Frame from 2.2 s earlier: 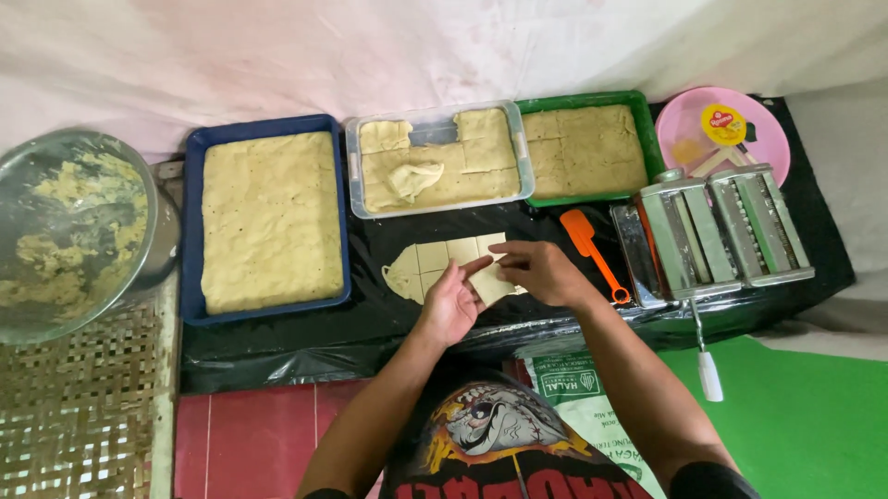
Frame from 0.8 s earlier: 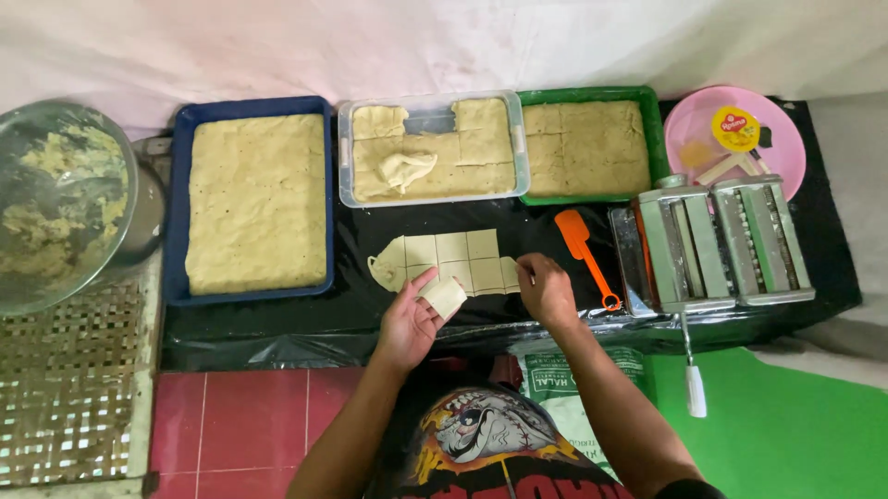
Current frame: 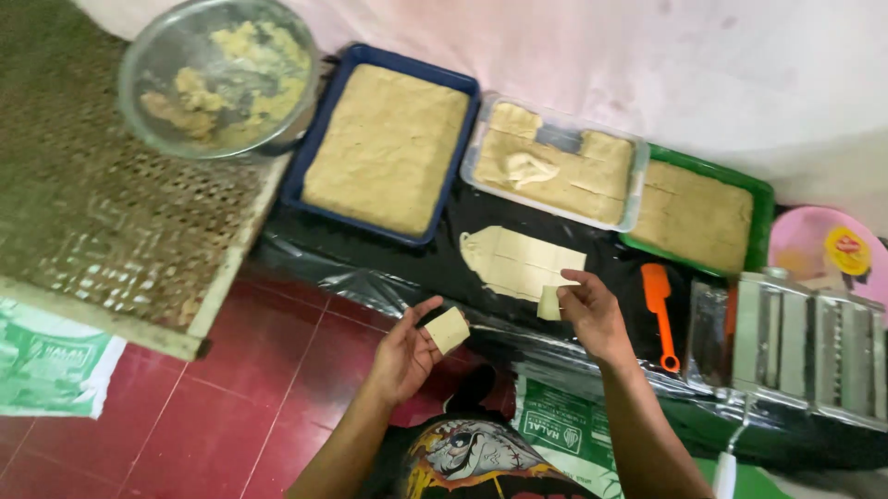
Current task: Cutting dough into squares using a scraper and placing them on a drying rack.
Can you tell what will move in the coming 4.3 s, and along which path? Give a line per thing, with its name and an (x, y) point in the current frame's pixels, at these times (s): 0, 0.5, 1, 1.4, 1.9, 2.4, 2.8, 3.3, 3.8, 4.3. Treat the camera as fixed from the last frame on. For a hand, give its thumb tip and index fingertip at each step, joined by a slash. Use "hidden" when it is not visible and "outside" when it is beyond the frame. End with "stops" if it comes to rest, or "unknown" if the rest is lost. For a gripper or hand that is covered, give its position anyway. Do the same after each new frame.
pale dough square: (447, 330) (262, 428) (96, 457) outside outside outside outside outside outside outside
pale dough square: (551, 302) (341, 354) (180, 337) (76, 286) outside (2, 246) outside outside stops
left hand: (407, 307)/(440, 300) (228, 418)/(264, 388) (74, 464)/(105, 427) outside/(18, 394) outside outside outside outside outside outside
right hand: (561, 291)/(563, 276) (339, 340)/(334, 322) (163, 324)/(161, 313) (52, 277)/(55, 265) outside outside outside outside outside outside

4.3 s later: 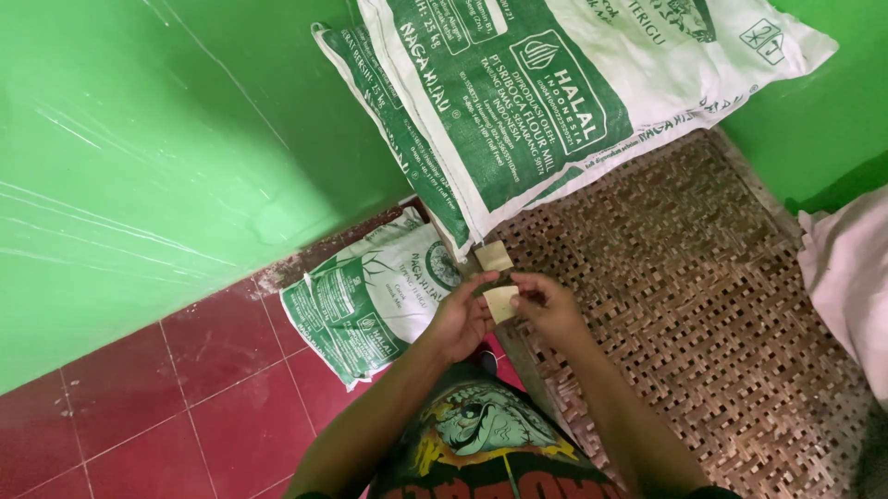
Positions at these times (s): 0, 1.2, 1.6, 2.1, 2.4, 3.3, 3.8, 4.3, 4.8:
pale dough square: (502, 304) (514, 248) (534, 245) (534, 245) (534, 245) hidden hidden hidden hidden
left hand: (476, 276)/(498, 275) (463, 297)/(474, 289) (465, 306)/(476, 298) (533, 364)/(544, 367) (578, 422)/(583, 430) outside outside outside outside
right hand: (513, 301)/(513, 276) (517, 240)/(516, 224) (536, 245)/(537, 227) (608, 425)/(614, 409) outside/(639, 490) outside outside outside outside

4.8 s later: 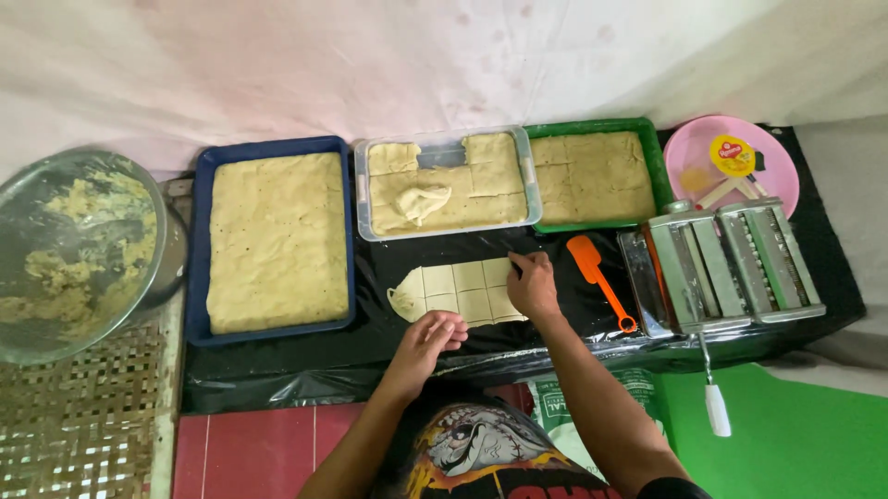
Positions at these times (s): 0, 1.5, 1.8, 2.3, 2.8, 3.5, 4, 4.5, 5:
pale dough square: (495, 272) (495, 272) (508, 265) (481, 283) (441, 311) (434, 316) (433, 322) (433, 327) (444, 371)
left hand: (450, 323)/(459, 322) (439, 303)/(447, 305) (439, 300)/(449, 303) (439, 285)/(448, 279) (421, 287)/(458, 283) (405, 299)/(438, 290) (403, 303)/(435, 294) (397, 313)/(427, 301) (399, 367)/(427, 346)
right hand: (512, 270)/(511, 252) (526, 255)/(533, 250) (525, 255)/(533, 247) (505, 276)/(505, 264) (474, 293)/(467, 278) (521, 289)/(524, 275) (516, 288)/(523, 281) (505, 299)/(506, 292) (522, 281)/(515, 270)

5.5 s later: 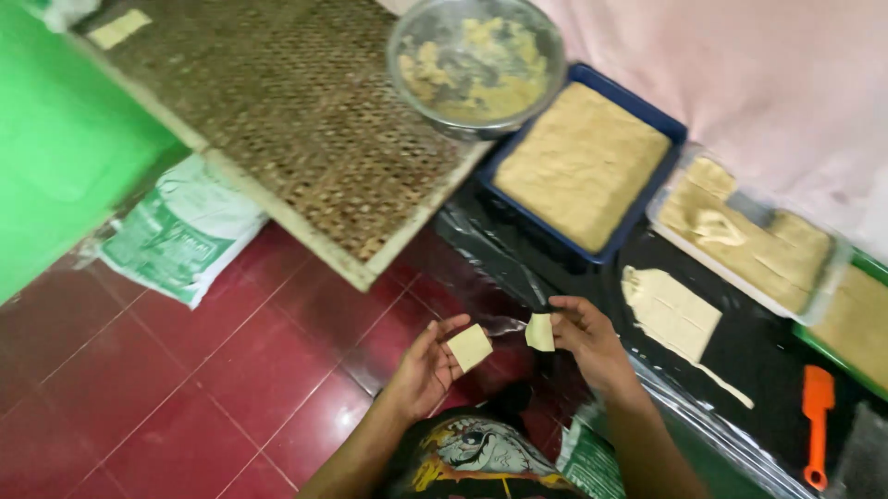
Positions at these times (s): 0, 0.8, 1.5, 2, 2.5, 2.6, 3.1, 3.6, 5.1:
pale dough square: (469, 347) (265, 309) (190, 177) (178, 153) (168, 142) (169, 141) (171, 141) (179, 138) (243, 82)
pale dough square: (540, 331) (233, 267) (159, 101) (157, 72) (182, 76) (175, 74) (171, 73) (147, 62) (147, 62)
left hand: (432, 321)/(468, 319) (217, 305)/(251, 289) (144, 169)/(177, 160) (142, 139)/(174, 134) (136, 128)/(162, 123) (136, 127)/(164, 122) (137, 127)/(165, 122) (148, 124)/(172, 118) (160, 125)/(182, 125)
right hand: (556, 319)/(551, 303) (306, 251)/(305, 242) (209, 102)/(214, 98) (198, 79)/(198, 73) (219, 77)/(222, 72) (211, 78)/(217, 71) (206, 77)/(208, 65) (188, 121)/(202, 132) (238, 73)/(238, 67)

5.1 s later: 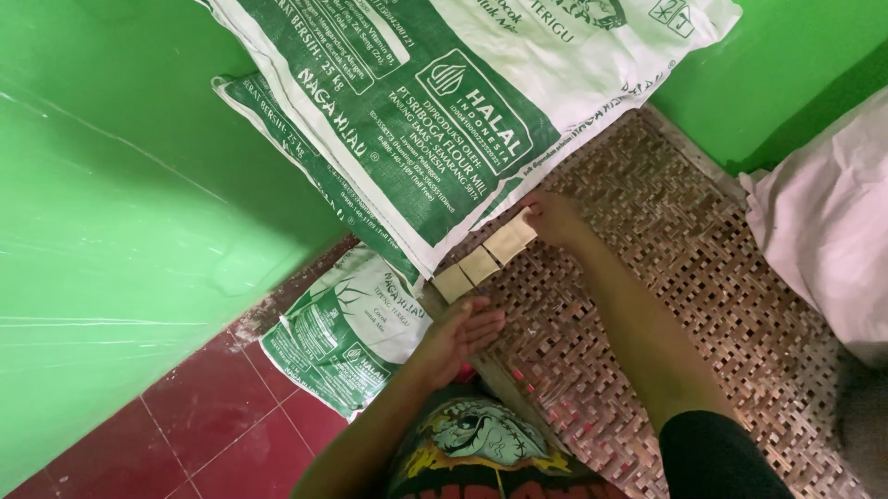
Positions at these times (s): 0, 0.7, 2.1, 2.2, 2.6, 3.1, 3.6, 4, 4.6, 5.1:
pale dough square: (524, 226) (545, 245) hidden hidden hidden hidden hidden hidden hidden hidden
left hand: (466, 304)/(485, 303) (479, 312)/(505, 313) outside outside outside outside outside outside outside outside
right hand: (526, 218)/(523, 206) (576, 283)/(579, 259) outside outside outside outside outside outside outside outside

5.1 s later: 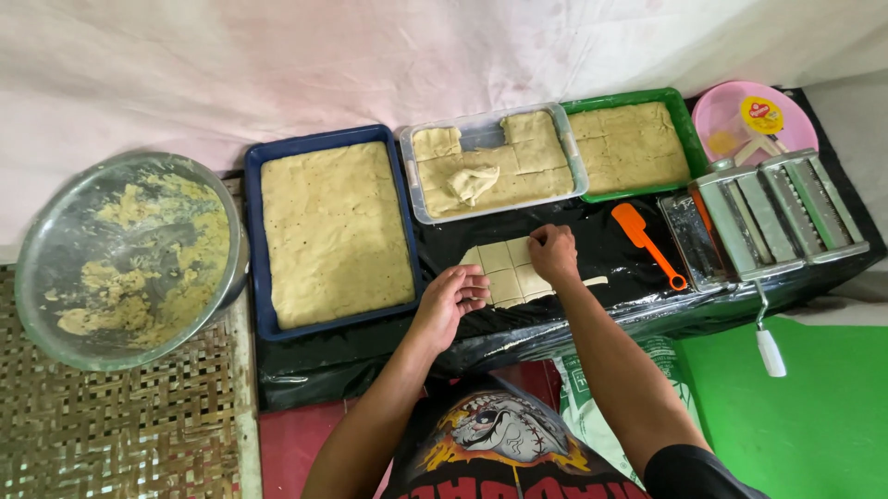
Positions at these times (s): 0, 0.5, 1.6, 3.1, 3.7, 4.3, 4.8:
pale dough square: (520, 251) (519, 257) (461, 299) (467, 345) outside outside outside
pale dough square: (531, 279) (531, 279) (531, 279) (516, 292) (455, 480) outside outside
left hand: (459, 270)/(477, 271) (459, 272)/(474, 271) (419, 279)/(449, 267) (423, 336)/(445, 316) outside outside outside
right hand: (529, 240)/(536, 236) (524, 252)/(525, 240) (522, 283)/(522, 265) (519, 268)/(512, 261) (452, 417)/(435, 398) outside outside

